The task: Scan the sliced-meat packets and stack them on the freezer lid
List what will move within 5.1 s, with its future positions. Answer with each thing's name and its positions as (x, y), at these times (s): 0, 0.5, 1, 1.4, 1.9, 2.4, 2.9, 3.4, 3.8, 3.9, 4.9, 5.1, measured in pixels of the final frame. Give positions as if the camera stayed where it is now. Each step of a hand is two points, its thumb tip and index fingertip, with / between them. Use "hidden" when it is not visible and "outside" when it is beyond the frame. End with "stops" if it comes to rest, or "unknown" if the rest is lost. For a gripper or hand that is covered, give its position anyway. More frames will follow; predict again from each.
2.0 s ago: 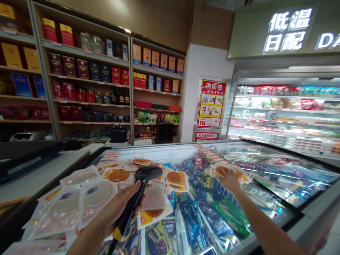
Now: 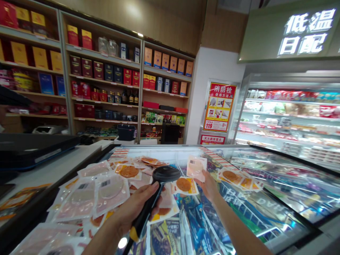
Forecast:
black and yellow barcode scanner: (156, 192) (151, 187) (147, 188) (148, 188) (149, 186) (153, 187) (156, 191) (150, 188) (145, 185) (141, 184) (145, 185) (144, 186)
sliced-meat packet: (197, 167) (212, 163) (230, 176) (231, 177) (231, 177) (231, 177) (231, 177) (231, 177) hidden hidden hidden hidden
sliced-meat packet: (185, 185) (185, 185) (185, 185) (185, 185) (181, 184) (191, 170) (194, 170) (209, 165) (219, 176) (221, 175) (225, 177) (225, 177)
sliced-meat packet: (166, 197) (166, 197) (166, 197) (166, 197) (166, 197) (166, 197) (166, 197) (166, 197) (166, 197) (166, 197) (170, 182) (170, 181)
left hand: (159, 182)/(164, 189) (154, 179)/(158, 189) (152, 179)/(155, 186) (153, 178)/(156, 186) (152, 177)/(158, 183) (155, 177)/(160, 184) (159, 182)/(163, 189) (154, 177)/(158, 184) (150, 175)/(154, 181) (146, 172)/(151, 184) (150, 175)/(155, 181) (150, 175)/(156, 181)
right hand: (203, 170)/(201, 167) (212, 171)/(209, 167) (227, 183)/(227, 176) (183, 199)/(182, 181) (186, 192)/(180, 182) (197, 171)/(193, 167) (199, 171)/(196, 168) (209, 174)/(204, 167) (223, 182)/(216, 175) (220, 179)/(218, 175) (172, 184)/(176, 174) (173, 185)/(176, 173)

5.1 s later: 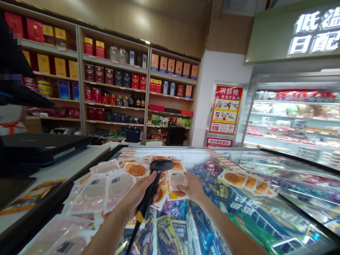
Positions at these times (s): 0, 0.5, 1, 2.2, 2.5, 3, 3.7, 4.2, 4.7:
black and yellow barcode scanner: (153, 183) (156, 184) (161, 186) (170, 194) (169, 192) (166, 190) (164, 188) (162, 186) (157, 187)
sliced-meat packet: (178, 181) (208, 166) (207, 166) (208, 168) (209, 168) (208, 169) (222, 165) (234, 177) (237, 178)
left hand: (158, 172)/(164, 179) (159, 173)/(166, 181) (166, 178)/(169, 187) (173, 186)/(174, 197) (172, 184)/(173, 193) (171, 183)/(170, 193) (171, 181)/(172, 187) (167, 179)/(168, 190) (163, 178)/(164, 188)
right hand: (180, 186)/(183, 174) (211, 172)/(214, 169) (208, 171)/(210, 167) (210, 173)/(210, 169) (210, 173)/(210, 170) (209, 174)/(210, 170) (226, 173)/(220, 166) (229, 181)/(229, 176) (190, 193)/(188, 180)

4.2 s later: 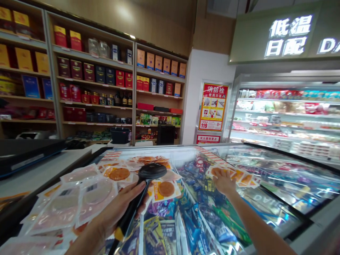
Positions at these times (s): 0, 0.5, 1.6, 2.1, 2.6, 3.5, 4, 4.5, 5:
black and yellow barcode scanner: (142, 190) (137, 192) (135, 193) (136, 191) (150, 199) (152, 203) (144, 196) (137, 191) (135, 192)
sliced-meat packet: (166, 189) (166, 189) (162, 187) (184, 168) (191, 168) (193, 167) (206, 170) (217, 173) (219, 172)
left hand: (148, 182)/(149, 194) (144, 182)/(146, 191) (142, 183)/(142, 193) (141, 182)/(145, 192) (154, 192)/(154, 202) (156, 195)/(156, 205) (149, 186)/(151, 197) (142, 182)/(146, 191) (142, 182)/(142, 194)
right hand: (215, 177)/(215, 171) (176, 192)/(175, 179) (170, 192)/(164, 184) (190, 171)/(185, 169) (197, 169)/(195, 168) (200, 168)/(197, 168) unknown

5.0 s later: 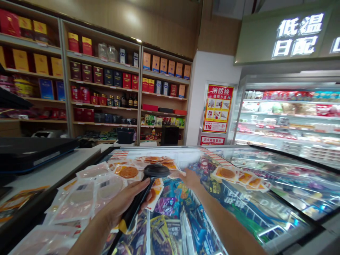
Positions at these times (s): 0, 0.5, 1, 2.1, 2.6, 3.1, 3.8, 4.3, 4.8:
sliced-meat packet: (177, 174) (178, 178) (179, 181) (192, 168) (224, 169) (220, 171) stops
sliced-meat packet: hidden hidden hidden hidden hidden (169, 163) (168, 165) (181, 169) (191, 164)
left hand: (153, 179)/(153, 191) (152, 179)/(152, 191) (154, 179)/(157, 188) (156, 180)/(159, 191) (152, 179)/(157, 185) (147, 175)/(150, 189) (146, 173)/(147, 189) (148, 174)/(148, 190) (152, 178)/(155, 189)
right hand: (179, 175)/(183, 172) (189, 182)/(187, 178) (189, 183)/(191, 181) (198, 172)/(197, 170) (223, 173)/(220, 172) (205, 173)/(205, 169) (180, 171)/(178, 173) (188, 173)/(184, 170) (195, 168)/(194, 163)

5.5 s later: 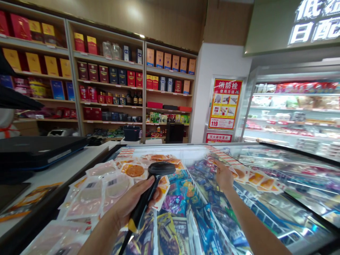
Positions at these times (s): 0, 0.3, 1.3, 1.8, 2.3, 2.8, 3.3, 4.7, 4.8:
black and yellow barcode scanner: (151, 186) (150, 185) (139, 178) (142, 181) (144, 184) (151, 186) (159, 191) (156, 186) (154, 185)
sliced-meat packet: (217, 162) (223, 171) stops
sliced-meat packet: hidden hidden (160, 157) (171, 166) (172, 172) (201, 164) (203, 165) (205, 166) (210, 163)
sliced-meat packet: hidden hidden hidden (175, 181) (182, 188) stops
left hand: (155, 177)/(160, 188) (154, 177)/(156, 189) (143, 169)/(148, 176) (145, 171)/(150, 183) (148, 172)/(152, 186) (154, 176)/(159, 187) (162, 183)/(165, 195) (159, 180)/(159, 191) (159, 179)/(160, 189)
right hand: (219, 168)/(214, 161) (226, 176)/(217, 172) (160, 162)/(162, 156) (171, 173)/(173, 167) (170, 174)/(169, 168) (209, 167)/(206, 165) (210, 167)/(207, 166) (214, 168)/(210, 167) (219, 166)/(215, 165)

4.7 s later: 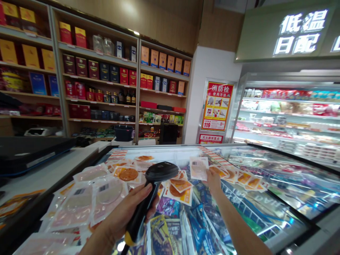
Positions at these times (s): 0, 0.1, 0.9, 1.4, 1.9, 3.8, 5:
sliced-meat packet: (199, 168) (203, 165) (224, 173) (223, 173) (223, 173) (223, 173) hidden
sliced-meat packet: (181, 185) (181, 185) (181, 185) (178, 184) (180, 181) (215, 177) (214, 176)
right hand: (207, 169)/(203, 168) (211, 168)/(208, 167) (226, 181)/(221, 177) (175, 187)/(178, 179) (186, 183)/(180, 182) (220, 182)/(215, 179) (193, 177)/(188, 176)

